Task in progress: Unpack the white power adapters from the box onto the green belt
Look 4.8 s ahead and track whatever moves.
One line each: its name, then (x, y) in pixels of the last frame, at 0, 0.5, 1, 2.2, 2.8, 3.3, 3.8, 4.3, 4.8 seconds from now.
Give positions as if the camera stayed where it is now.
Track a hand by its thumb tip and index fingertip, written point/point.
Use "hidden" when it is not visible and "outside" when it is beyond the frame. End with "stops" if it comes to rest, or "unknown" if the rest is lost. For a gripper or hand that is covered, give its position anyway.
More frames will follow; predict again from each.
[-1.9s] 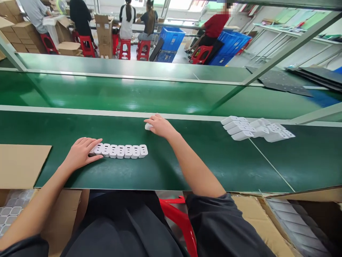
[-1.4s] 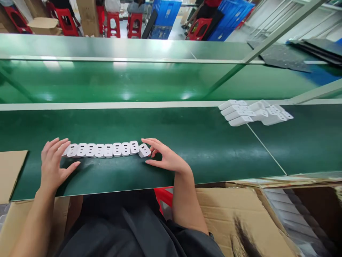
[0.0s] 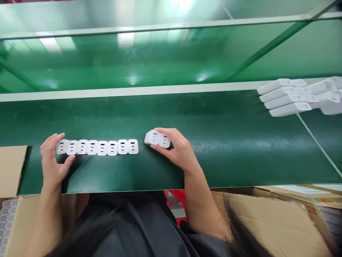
white power adapter: (62, 146) (63, 147) (62, 148) (82, 162) (80, 164) (79, 164) (72, 159) (114, 123) (115, 124)
white power adapter: (72, 147) (72, 147) (72, 147) (90, 160) stops
white power adapter: (82, 147) (82, 147) (82, 147) (99, 158) (101, 159) (101, 159) (100, 152) (128, 125) (130, 123)
white power adapter: (92, 147) (92, 147) (92, 147) (111, 155) stops
white power adapter: (103, 148) (103, 148) (103, 148) (120, 154) stops
white power adapter: (112, 148) (112, 148) (112, 148) (130, 154) (131, 155) (131, 155) (131, 155) (131, 155) (134, 145)
white power adapter: (123, 146) (123, 146) (123, 146) (140, 154) (144, 153) stops
white power adapter: (133, 146) (133, 146) (152, 128) (155, 129) stops
white power adapter: (152, 138) (161, 133) (161, 133) (161, 133) (161, 133) (161, 133) (161, 133) hidden hidden
white power adapter: (165, 141) hidden hidden (177, 135) stops
left hand: (76, 153)/(63, 135) (74, 153)/(61, 137) (74, 153)/(62, 137) (94, 168)/(78, 149) (89, 173)/(68, 148) (84, 173)/(73, 150) (75, 166)/(63, 144) (115, 131)/(118, 109) (105, 170)/(107, 144)
right hand: (153, 143)/(155, 131) (141, 151)/(141, 135) (149, 132)/(155, 122) (126, 160)/(120, 150) (128, 162)/(117, 147) (119, 165)/(108, 148) (96, 160)/(94, 147) (125, 132)/(121, 118) (131, 151)/(133, 141)

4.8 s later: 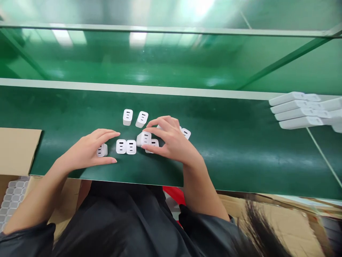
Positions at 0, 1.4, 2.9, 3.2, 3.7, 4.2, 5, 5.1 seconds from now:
white power adapter: (128, 117) (128, 117) (133, 120) (133, 120) (130, 119) (100, 146) stops
white power adapter: (102, 150) hidden (112, 146) stops
white power adapter: (144, 138) (156, 117) (150, 122) stops
white power adapter: (153, 146) (142, 149) stops
left hand: (115, 159)/(119, 135) (141, 158)/(145, 141) (135, 126)/(137, 115) (137, 129)/(138, 114) (133, 127)/(135, 113) (103, 153)/(104, 141) (111, 156)/(108, 135) (113, 157)/(111, 135)
right hand: (142, 144)/(144, 135) (160, 125)/(160, 109) (153, 127)/(149, 113) stops

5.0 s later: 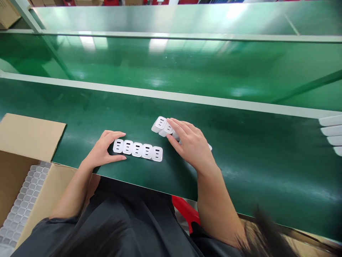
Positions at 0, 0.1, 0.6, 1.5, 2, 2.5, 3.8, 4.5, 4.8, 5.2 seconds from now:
white power adapter: (118, 146) (118, 146) (124, 155) (132, 164) (133, 163) (132, 163) (144, 172) (143, 167) stops
white power adapter: (128, 147) (128, 147) (133, 153) (142, 161) (140, 161) (176, 141) (214, 152) stops
white power adapter: (137, 149) (137, 149) (143, 157) (150, 161) (148, 160) (148, 160) (155, 171) (153, 166) stops
white power adapter: (147, 151) (147, 151) (152, 159) (160, 161) (159, 161) (159, 161) (166, 169) (164, 167) stops
white power adapter: (157, 153) (157, 153) (157, 153) (157, 153) (157, 153) (157, 153) (179, 170) (176, 168) stops
left hand: (125, 156)/(125, 135) (127, 157)/(128, 135) (137, 162)/(134, 146) (139, 173)/(138, 154) (139, 172)/(137, 155) (138, 171)/(135, 157) (156, 178)/(161, 163) (155, 174)/(158, 155) (154, 177)/(158, 156) (172, 182)/(173, 156)
right hand: (170, 134)/(166, 119) (170, 134)/(166, 119) (144, 161)/(136, 152) (152, 165)/(145, 158) (144, 171)/(142, 158) (178, 149)/(190, 123) (173, 174)/(162, 162) (169, 174)/(161, 160) (192, 154)/(182, 145) (213, 133)/(206, 128)

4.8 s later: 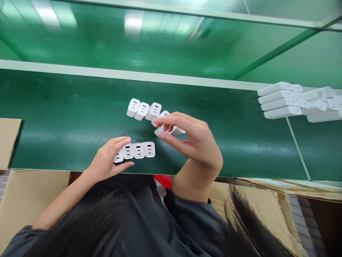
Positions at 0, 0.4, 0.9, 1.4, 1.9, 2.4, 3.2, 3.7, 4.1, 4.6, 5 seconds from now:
white power adapter: (179, 130) (179, 130) (179, 130) (180, 132) (175, 130) (169, 128) (169, 123) (168, 124) (174, 123) (183, 122) (190, 121)
white power adapter: (133, 108) (133, 108) (133, 108) (132, 106) (141, 111) (120, 112) (120, 111) (121, 112) (121, 113) (120, 110) (137, 101)
white power adapter: (142, 111) (142, 111) (142, 111) (142, 111) (150, 112) (129, 112) (130, 113) (131, 114) (130, 114) (128, 115) (146, 107)
white power adapter: (153, 111) (153, 111) (153, 111) (153, 111) (160, 115) (140, 114) (139, 115) (140, 116) (139, 116) (135, 119) hidden
white power adapter: (162, 116) (162, 116) (162, 116) (162, 116) (169, 121) (150, 117) (149, 117) (149, 118) (148, 118) (143, 122) hidden
white power adapter: (161, 131) (161, 131) (161, 131) (169, 127) (166, 123) (162, 118) (160, 119) (158, 119) (158, 121) hidden hidden
left hand: (131, 161)/(131, 141) (147, 163)/(145, 138) (147, 158)/(147, 142) (139, 119)/(141, 94) (154, 119)/(153, 106) (134, 125)/(136, 98) (122, 120)/(128, 98) (123, 120)/(126, 108) (124, 123)/(128, 104) (120, 123)/(124, 95) (119, 117)/(121, 92)
right hand: (159, 132)/(151, 125) (178, 109)/(172, 105) (187, 109)/(183, 109) (165, 137)/(170, 106) (161, 123)/(162, 111) (161, 135)/(158, 110) (159, 130)/(157, 115) (157, 130)/(157, 115) (143, 126)/(145, 102) (132, 129)/(126, 104) (147, 112)/(139, 98)

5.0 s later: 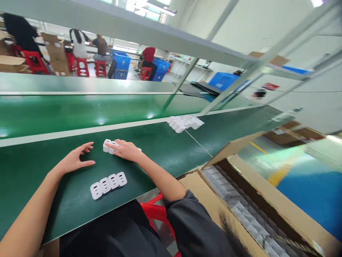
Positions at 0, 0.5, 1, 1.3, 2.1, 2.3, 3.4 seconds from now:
white power adapter: (96, 191) (96, 191) (96, 191) hidden hidden hidden outside
white power adapter: (138, 150) (162, 144) (180, 139) stops
white power adapter: (107, 146) (163, 124) hidden hidden hidden hidden hidden
white power adapter: (105, 186) (105, 186) (105, 186) hidden hidden hidden outside
white power adapter: (113, 181) (113, 181) (113, 181) (114, 182) (116, 183) (114, 184) outside
white power adapter: (121, 179) (121, 179) (121, 179) (121, 179) (122, 180) (120, 180) outside
left hand: (95, 160)/(94, 143) (95, 158)/(94, 144) (116, 179)/(112, 164) (119, 191)/(110, 172) (123, 189)/(115, 174) (118, 186)/(114, 175) unknown
right hand: (115, 151)/(107, 144) (164, 126)/(164, 120) (151, 121)/(156, 113) (129, 166)/(123, 158) (122, 187)/(116, 167) (120, 187)/(115, 165) outside

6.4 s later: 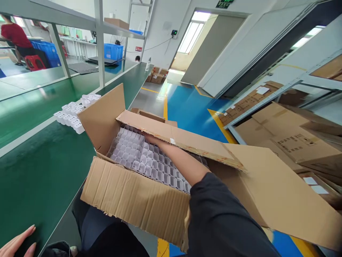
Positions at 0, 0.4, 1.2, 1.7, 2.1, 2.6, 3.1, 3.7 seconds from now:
row of white power adapters: hidden hidden (125, 135) (136, 172) outside outside outside outside

